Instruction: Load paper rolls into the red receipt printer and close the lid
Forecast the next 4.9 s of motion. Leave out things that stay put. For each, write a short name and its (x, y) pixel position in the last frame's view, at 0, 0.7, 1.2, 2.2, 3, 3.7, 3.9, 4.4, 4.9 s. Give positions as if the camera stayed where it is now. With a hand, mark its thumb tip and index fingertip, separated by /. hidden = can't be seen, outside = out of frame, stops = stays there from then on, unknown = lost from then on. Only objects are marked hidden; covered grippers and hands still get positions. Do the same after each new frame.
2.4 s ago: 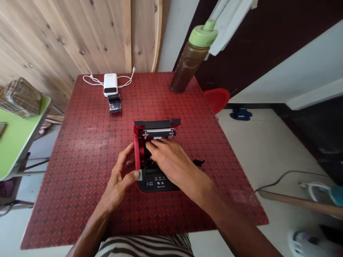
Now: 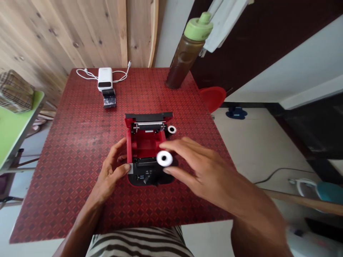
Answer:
black paper roll with white core: (166, 158) (141, 151) (141, 149) (146, 151) hidden hidden hidden hidden (147, 152)
left hand: (130, 162)/(128, 138) (130, 162)/(128, 139) (130, 162)/(128, 140) (123, 143)/(120, 123) (137, 155)/(129, 136) (130, 165)/(128, 145) (132, 166)/(129, 145) (130, 158)/(128, 141) (131, 158)/(128, 141)
right hand: (168, 160)/(159, 153) (144, 144)/(141, 151) (150, 152)/(142, 161) (158, 165)/(148, 169) (160, 169)/(151, 171) (169, 182)/(180, 156) (159, 184)/(169, 161) (157, 175)/(165, 158) (156, 175)/(164, 158)

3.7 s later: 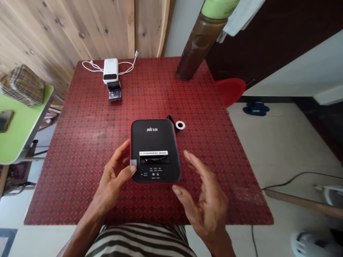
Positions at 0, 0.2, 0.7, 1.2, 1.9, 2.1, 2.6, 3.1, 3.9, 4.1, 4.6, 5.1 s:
red and black receipt printer: (155, 151) (155, 151) (152, 147) (154, 146) (152, 143) stops
black paper roll with white core: (179, 126) (179, 126) (179, 126) (179, 126) (179, 126) (179, 126) (179, 126) (179, 126) (181, 127) (212, 131) (153, 156) (146, 137)
black paper roll with white core: hidden hidden hidden (152, 148) (145, 142) (144, 143) (174, 142) (178, 152) stops
left hand: (134, 161)/(132, 140) (136, 162)/(133, 141) (134, 154)/(132, 136) (134, 154)/(133, 136) (130, 156)/(130, 137) (130, 156)/(130, 137) (130, 156)/(129, 137) (128, 155)/(128, 137) (129, 155)/(129, 137) (129, 155)/(129, 138) (131, 156)/(132, 139) (133, 155)/(132, 139)
right hand: (174, 181)/(189, 155) (164, 182)/(175, 160) (162, 173)/(171, 156) (161, 173)/(170, 156) (146, 140)/(142, 142) (147, 137)/(142, 141) (172, 148)/(168, 141) (177, 158)/(170, 149) (174, 130)/(178, 126) (197, 135)/(202, 124) (160, 163)/(149, 155) (156, 140)/(143, 139)

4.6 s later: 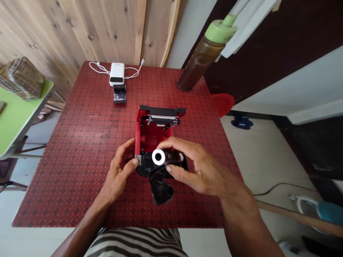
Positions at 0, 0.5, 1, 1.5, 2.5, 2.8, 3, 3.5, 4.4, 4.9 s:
black paper roll with white core: (163, 157) (151, 139) (152, 140) (150, 141) hidden hidden hidden hidden (155, 141) (155, 141)
left hand: (138, 156)/(137, 140) (140, 155)/(138, 140) (139, 155)/(138, 140) (140, 155)/(138, 140) (147, 130)/(141, 126) (146, 145)/(141, 130) (146, 144)/(141, 128) (142, 153)/(138, 135) (143, 153)/(138, 137) (134, 151)/(134, 137)
right hand: (168, 164)/(159, 156) (160, 142)/(148, 141) (159, 141)/(148, 139) (159, 148)/(146, 141) (167, 169)/(157, 167) (168, 166)/(157, 162) (167, 165)/(159, 154) (181, 168)/(185, 152) (178, 172)/(186, 155) (191, 155)/(183, 152)

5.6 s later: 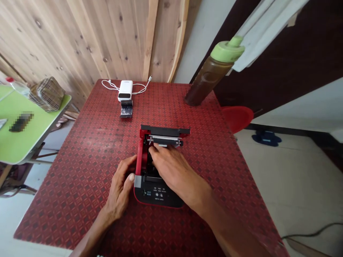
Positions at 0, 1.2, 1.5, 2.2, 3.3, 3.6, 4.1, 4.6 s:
red and black receipt printer: (160, 169) (154, 167) (157, 165) (154, 164) (160, 164) (160, 164) (162, 165) (163, 166)
black paper roll with white core: (152, 159) (168, 169) (280, 154) (192, 153) stops
black paper roll with white core: (186, 181) (186, 181) (186, 181) (186, 181) (198, 177) (153, 161) (153, 158) (156, 162)
left hand: (133, 173)/(139, 157) (132, 168)/(137, 157) (141, 191)/(136, 154) (153, 198)/(130, 151) (157, 196)/(138, 156) stops
right hand: (157, 156)/(148, 155) (171, 170)/(166, 169) (258, 151)/(273, 144) (181, 153)/(183, 149) (196, 186)/(188, 171) (161, 162)/(154, 164) (162, 159)/(153, 160) (166, 162)/(152, 167)

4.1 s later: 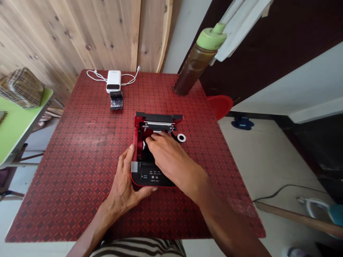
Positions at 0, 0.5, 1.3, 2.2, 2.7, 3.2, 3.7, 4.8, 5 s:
black paper roll with white core: (147, 147) (149, 150) (149, 149) (154, 153) hidden hidden hidden hidden hidden
left hand: (154, 182)/(132, 145) (154, 182)/(132, 145) (155, 183)/(132, 145) (142, 113)/(140, 123) (143, 152)/(138, 136) (139, 152)/(135, 138) (132, 162)/(132, 149) (136, 160)/(133, 146) (136, 161)/(134, 146)
right hand: (155, 147)/(147, 149) (159, 149)/(146, 155) (153, 155)/(154, 168) (164, 167)/(155, 170) (162, 170)/(155, 171) (179, 172)/(181, 161) (176, 179)/(172, 159) (173, 164)/(169, 151) (177, 167)/(169, 152)

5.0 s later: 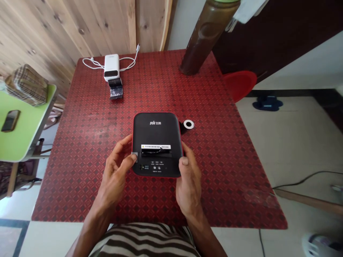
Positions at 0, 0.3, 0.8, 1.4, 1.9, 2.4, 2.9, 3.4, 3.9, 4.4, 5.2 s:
black paper roll with white core: (188, 125) (188, 125) (188, 125) (188, 125) (188, 125) (188, 125) (188, 125) (188, 125) (222, 127) (152, 137) (151, 136)
black paper roll with white core: hidden (154, 141) (153, 129) (152, 129) (151, 137) (152, 134) (188, 156) (184, 157) (184, 157) hidden hidden
right hand: (181, 157)/(173, 141) (179, 157)/(173, 140) (163, 131)/(150, 128) (163, 131)/(160, 129) (158, 140)/(152, 138) (160, 137)/(154, 134) (187, 161)/(179, 154) (202, 143)/(197, 135) (207, 132)/(209, 122) (161, 141)/(153, 141) (157, 134)/(147, 135)

